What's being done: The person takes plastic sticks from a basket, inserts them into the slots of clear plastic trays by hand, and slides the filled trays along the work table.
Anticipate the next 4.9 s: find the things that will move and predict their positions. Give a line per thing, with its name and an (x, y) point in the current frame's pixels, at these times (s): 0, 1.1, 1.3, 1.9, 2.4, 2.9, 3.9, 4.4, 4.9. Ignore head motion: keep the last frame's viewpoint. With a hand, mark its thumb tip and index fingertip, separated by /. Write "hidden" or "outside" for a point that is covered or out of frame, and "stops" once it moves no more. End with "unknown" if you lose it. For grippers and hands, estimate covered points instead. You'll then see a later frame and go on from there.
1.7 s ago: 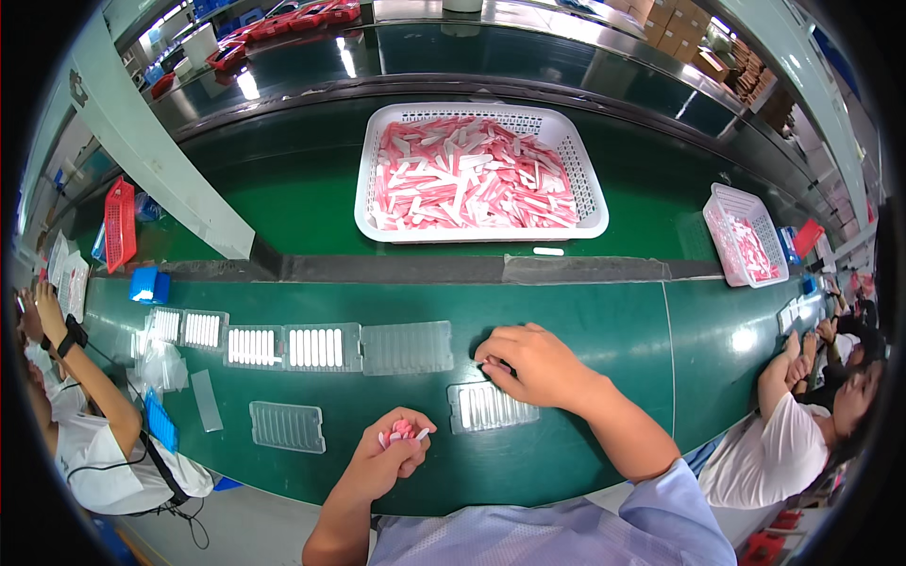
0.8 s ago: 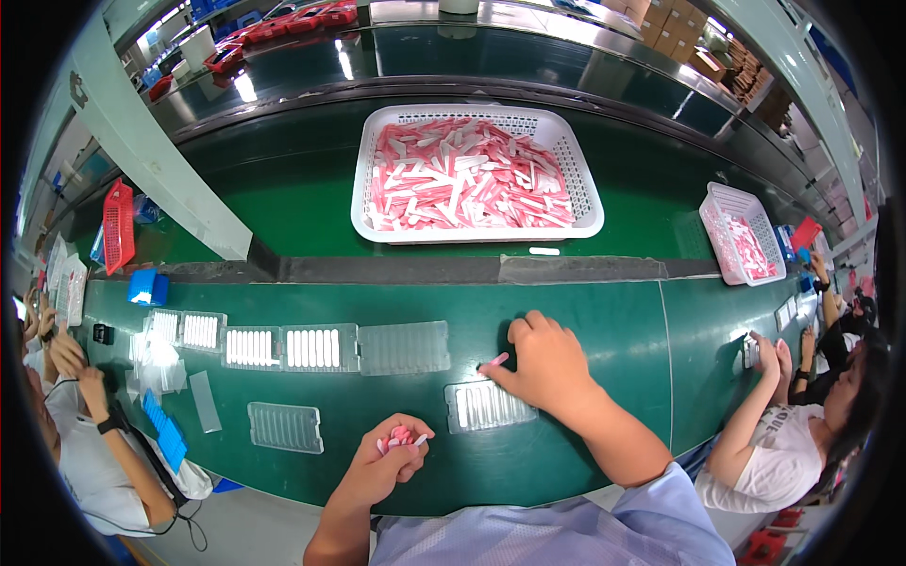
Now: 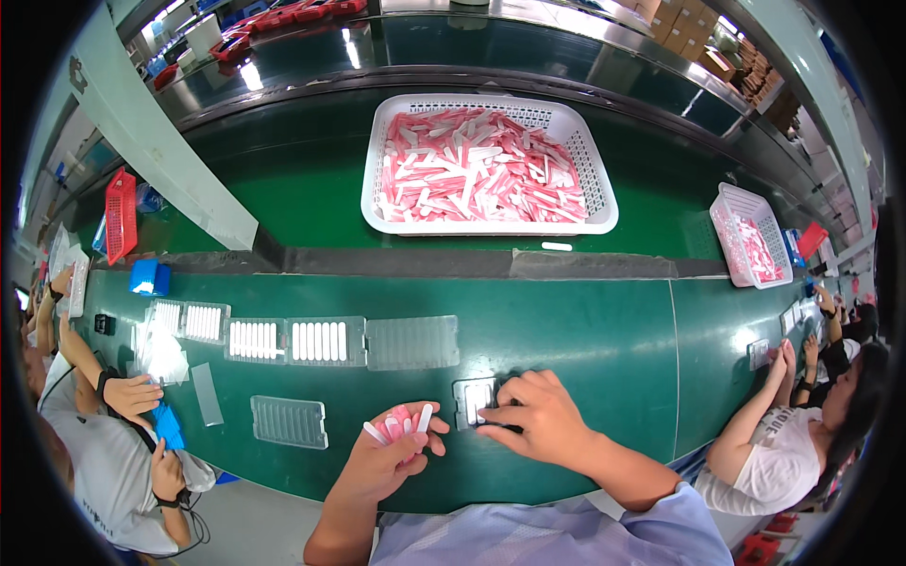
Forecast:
bunch of pink and white plastic sticks: (399, 426) (407, 431) (404, 432) (405, 433) (412, 435) (441, 441) (433, 442) (438, 442) (430, 443)
pink and white plastic stick: hidden (499, 388) (499, 384) (496, 378) (481, 402) stops
left hand: (422, 434)/(433, 407) (432, 438)/(444, 416) (430, 435)/(441, 416) (430, 440)/(440, 414) (431, 436)/(447, 419) (463, 445)/(482, 431) (457, 448)/(475, 430) (457, 445)/(477, 427) (448, 449)/(468, 431)
right hand: (489, 432)/(489, 414) (513, 394)/(514, 390) (514, 391)/(516, 391) (516, 372)/(514, 377) (497, 396)/(479, 364) (487, 417)/(481, 408) (524, 395)/(525, 390) (495, 424)/(489, 396) (532, 410)/(534, 397)

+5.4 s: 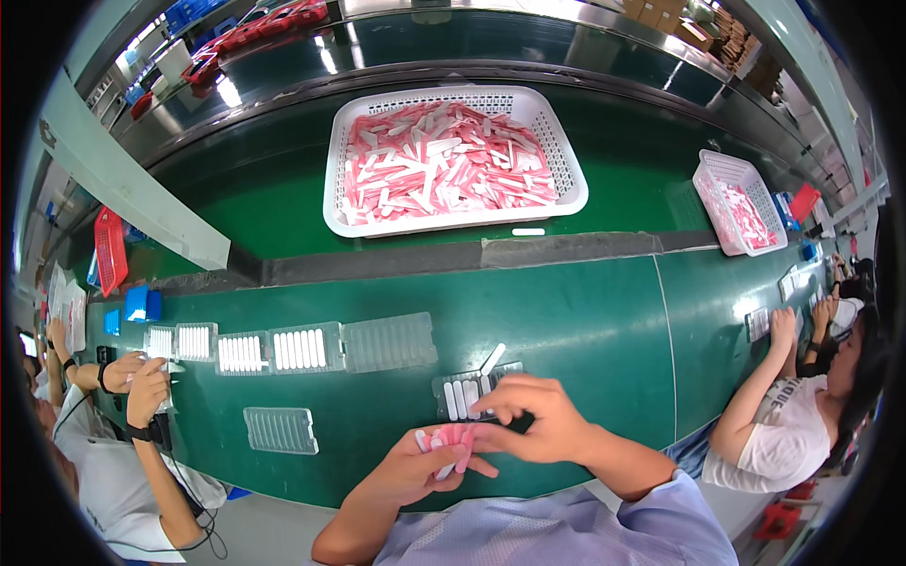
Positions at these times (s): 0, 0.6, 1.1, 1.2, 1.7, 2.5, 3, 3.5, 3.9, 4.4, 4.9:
bunch of pink and white plastic sticks: (446, 441) (438, 434) (436, 437) (439, 435) (433, 438) (464, 438) (472, 433) (415, 433) (355, 432) (394, 435) (393, 437)
left hand: (462, 448)/(485, 431) (459, 437)/(478, 423) (457, 437)/(478, 424) (460, 435)/(482, 422) (461, 440)/(466, 435) (477, 436)/(477, 400) (478, 435)/(480, 399) (441, 429)/(442, 398) (387, 435)/(390, 405) (416, 428)/(432, 420) (417, 435)/(433, 424)
right hand: (483, 432)/(481, 417) (541, 356)/(540, 356) (510, 383)/(508, 345) (498, 402)/(498, 371) (545, 371)/(546, 367) (507, 376)/(496, 362) (527, 410)/(507, 401) (518, 411)/(507, 389) (509, 413)/(500, 385) (512, 418)/(501, 382) (502, 422)/(487, 393)

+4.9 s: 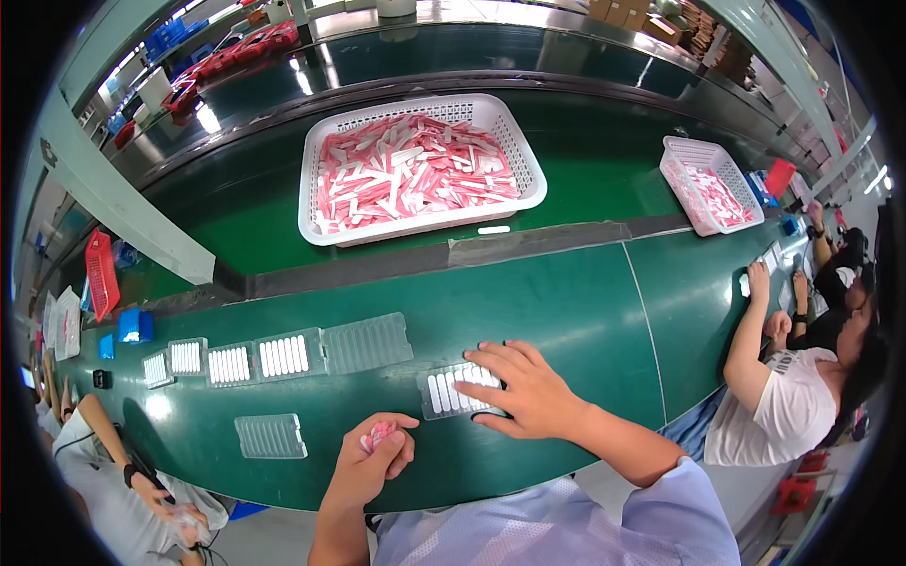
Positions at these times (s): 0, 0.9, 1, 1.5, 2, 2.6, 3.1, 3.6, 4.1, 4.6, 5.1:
clear plastic slotted tray: (464, 389) (444, 321) (444, 321) (454, 322) (441, 325) (441, 325) (441, 325) (441, 325) (441, 325) (437, 321) (358, 331)
empty clear plastic slotted tray: (367, 342) (367, 342) (367, 342) (367, 342) (367, 342) (367, 342) (367, 342) (372, 361) (520, 385) (526, 315) (448, 326)
empty clear plastic slotted tray: (270, 436) (270, 436) (270, 436) (270, 436) (270, 436) (270, 436) (270, 436) (270, 436) (270, 436) (274, 440) (374, 429)
bunch of pink and white plastic sticks: (377, 436) (340, 437) (342, 432) (380, 405) (360, 445) (348, 447) (350, 462) (344, 448) (268, 470) (249, 454) (342, 435)
pink and white plastic stick: hidden hidden hidden hidden (389, 435) (353, 396) hidden hidden hidden hidden hidden
left hand: (399, 433)/(415, 422) (358, 424)/(369, 410) (364, 419)/(366, 401) (383, 402)/(366, 369) (371, 440)/(393, 415) (365, 447)/(377, 442) (374, 472)/(378, 463) (364, 451)/(373, 440) (292, 460)/(290, 453) (280, 450)/(239, 425) (384, 436)/(338, 417)
right hand: (484, 416)/(464, 388) (468, 345)/(452, 320) (466, 345)/(450, 320) (479, 346)/(461, 312) (397, 427)/(381, 406) (366, 391)/(359, 386) (327, 375)/(324, 362) (400, 379)/(375, 336) (547, 407)/(532, 360) (546, 344)/(536, 291) (474, 353)/(456, 304)

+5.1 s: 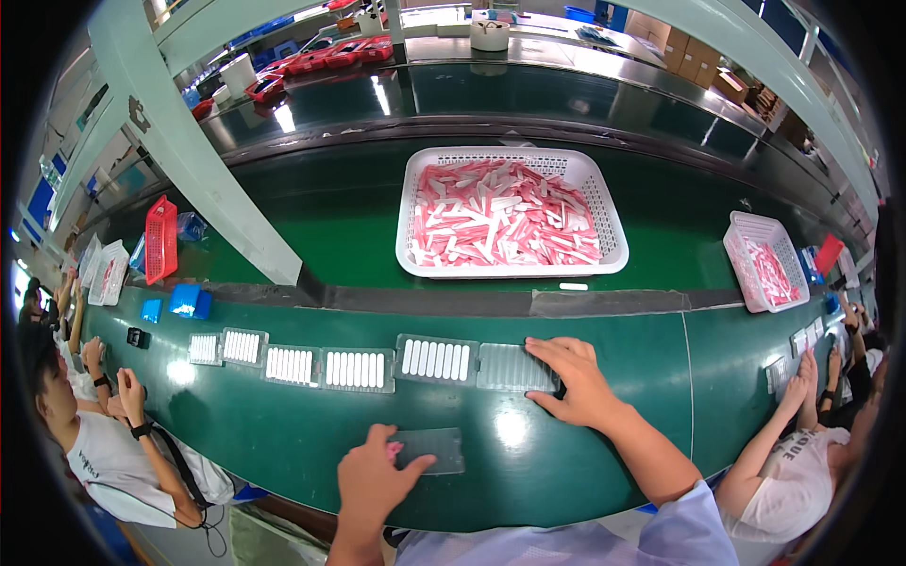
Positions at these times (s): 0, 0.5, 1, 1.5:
empty clear plastic slotted tray: (426, 451) (486, 457) (491, 455) (498, 450)
bunch of pink and white plastic sticks: (392, 451) (432, 445) (432, 445) (458, 453)
left hand: (434, 459)/(391, 433) (450, 452)/(462, 433) (443, 454)/(458, 427) (473, 463)/(489, 446)
right hand: (537, 397)/(532, 350) (553, 405)/(550, 357) (507, 484)/(502, 458) (509, 477)/(508, 443)

